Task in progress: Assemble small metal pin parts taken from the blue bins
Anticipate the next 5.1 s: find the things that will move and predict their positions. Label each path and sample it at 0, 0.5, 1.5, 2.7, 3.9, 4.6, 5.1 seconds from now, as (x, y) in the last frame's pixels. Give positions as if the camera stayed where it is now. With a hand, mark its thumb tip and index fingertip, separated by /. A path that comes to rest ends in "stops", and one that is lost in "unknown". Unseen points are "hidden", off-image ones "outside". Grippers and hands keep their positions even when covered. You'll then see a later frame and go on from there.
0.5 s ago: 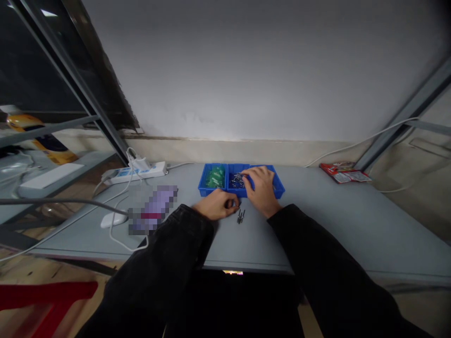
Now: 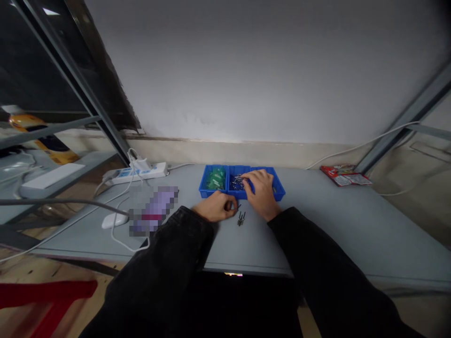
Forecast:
small dark metal pin: (238, 207) (235, 207) (239, 184) (238, 182) hidden hidden hidden
left hand: (235, 212)/(237, 211) (230, 214)/(231, 213) (239, 188)/(238, 188) (236, 185)/(236, 187) (248, 222)/(248, 211) (249, 221)/(247, 213) (249, 212)/(249, 208)
right hand: (244, 181)/(240, 180) (237, 192)/(239, 195) (242, 185)/(241, 188) (246, 182)/(244, 185) (247, 179)/(247, 176) stops

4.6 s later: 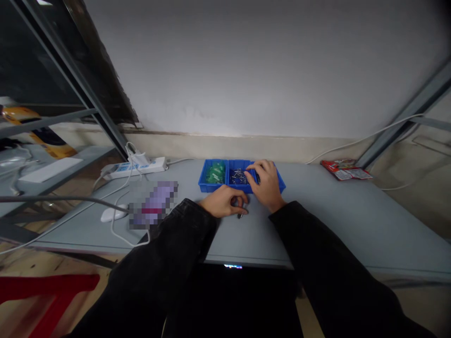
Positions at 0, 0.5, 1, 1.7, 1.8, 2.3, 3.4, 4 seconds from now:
small dark metal pin: hidden (247, 201) (239, 179) (237, 176) (238, 176) (240, 180) (238, 175) hidden
left hand: (248, 214)/(247, 206) (248, 206)/(248, 201) (240, 185)/(239, 185) (235, 178)/(234, 178) (235, 178)/(235, 179) (238, 182)/(239, 184) (233, 177)/(234, 178) (244, 208)/(244, 202)
right hand: (247, 172)/(246, 170) (248, 172)/(246, 173) (243, 182)/(239, 183) (244, 177)/(240, 179) (244, 177)/(241, 180) (243, 178)/(244, 187) (246, 175)/(244, 179) (251, 170)/(248, 171)

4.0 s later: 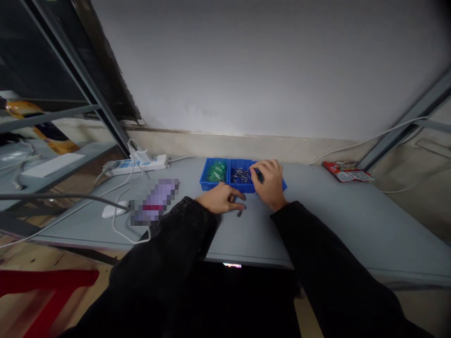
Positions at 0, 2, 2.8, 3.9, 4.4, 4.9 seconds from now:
left hand: (244, 207)/(245, 201) (239, 198)/(255, 189) (239, 182)/(251, 183) (235, 178)/(236, 177) (231, 174)/(231, 175) (234, 187)/(237, 186)
right hand: (252, 169)/(250, 170) (219, 187)/(225, 192) (225, 180)/(224, 179) (239, 173)/(240, 182) (240, 172)/(237, 178) (250, 163)/(249, 158)

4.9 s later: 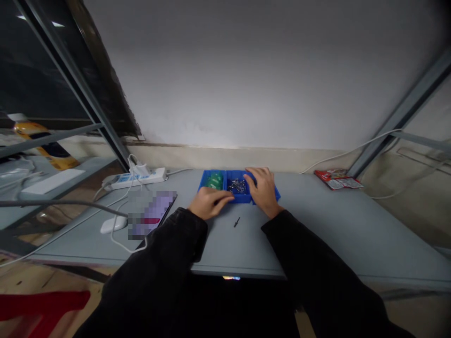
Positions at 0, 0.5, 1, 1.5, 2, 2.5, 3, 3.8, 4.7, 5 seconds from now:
blue plastic bin: (272, 190) (272, 190) (272, 190) (272, 190) (272, 190) (272, 190) (272, 190) (263, 198) (267, 216) (266, 214)
pile of gray plastic sleeves: (264, 188) (264, 188) (264, 188) (264, 188) (264, 188) (264, 188) (264, 193) (265, 198) (268, 218) (271, 217)
small dark metal pin: (237, 222) (237, 225) (236, 194) (239, 180) (233, 184) (233, 183) hidden hidden hidden hidden
left hand: (231, 200)/(233, 198) (238, 221)/(240, 223) (233, 200)/(236, 200) (236, 185)/(238, 183) (233, 187)/(233, 188) (233, 188)/(233, 189) (227, 183)/(227, 184) (236, 197)/(238, 197) (265, 233)/(265, 201) (261, 244)/(262, 206)
right hand: (245, 176)/(244, 171) (246, 177)/(244, 179) (238, 188)/(241, 195) (242, 183)/(238, 185) (237, 187)/(234, 187) (237, 187)/(236, 189) (245, 180)/(242, 181) (277, 199)/(276, 201) (283, 234)/(274, 194) (281, 230)/(275, 191)

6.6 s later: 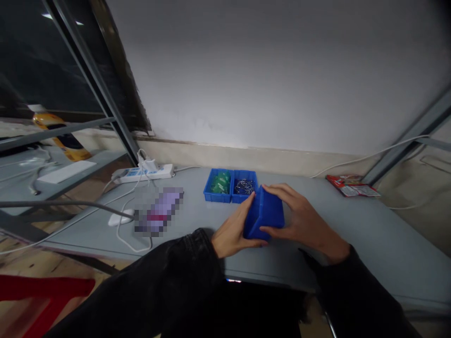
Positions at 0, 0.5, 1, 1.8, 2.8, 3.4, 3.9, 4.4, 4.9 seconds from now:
blue plastic bin: (264, 215) (263, 212) (266, 214) (270, 215) (278, 210) (296, 202) (291, 182) (271, 187) (269, 186)
left hand: (266, 248)/(253, 192) (267, 248)/(255, 192) (267, 252)/(258, 196) (268, 256)/(262, 200) (269, 251)/(266, 211) (266, 243)/(268, 215) (266, 239)/(274, 220) (264, 239)/(272, 230) (260, 238)/(266, 222)
right hand: (261, 230)/(261, 188) (261, 229)/(262, 188) (264, 227)/(264, 188) (266, 229)/(267, 188) (275, 218)/(273, 181) (300, 201)/(294, 171) (298, 182)/(309, 167) (266, 205)/(282, 189) (271, 200)/(272, 199)

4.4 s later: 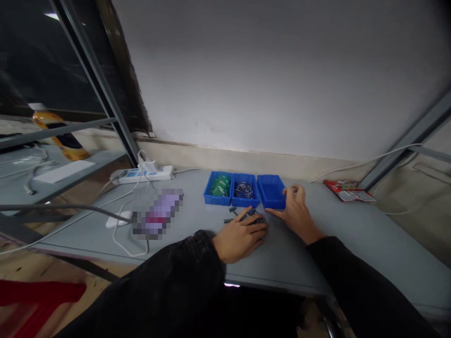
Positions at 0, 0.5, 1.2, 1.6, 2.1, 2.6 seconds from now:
left hand: (265, 242)/(272, 234) (260, 241)/(266, 226) (233, 249)/(234, 211) (244, 237)/(247, 215) (233, 230)/(234, 211) (249, 204)/(253, 196)
right hand: (266, 209)/(282, 193) (270, 204)/(272, 203) (268, 222)/(261, 213) (262, 218)/(256, 214) (266, 234)/(262, 228) (258, 203)/(256, 201)

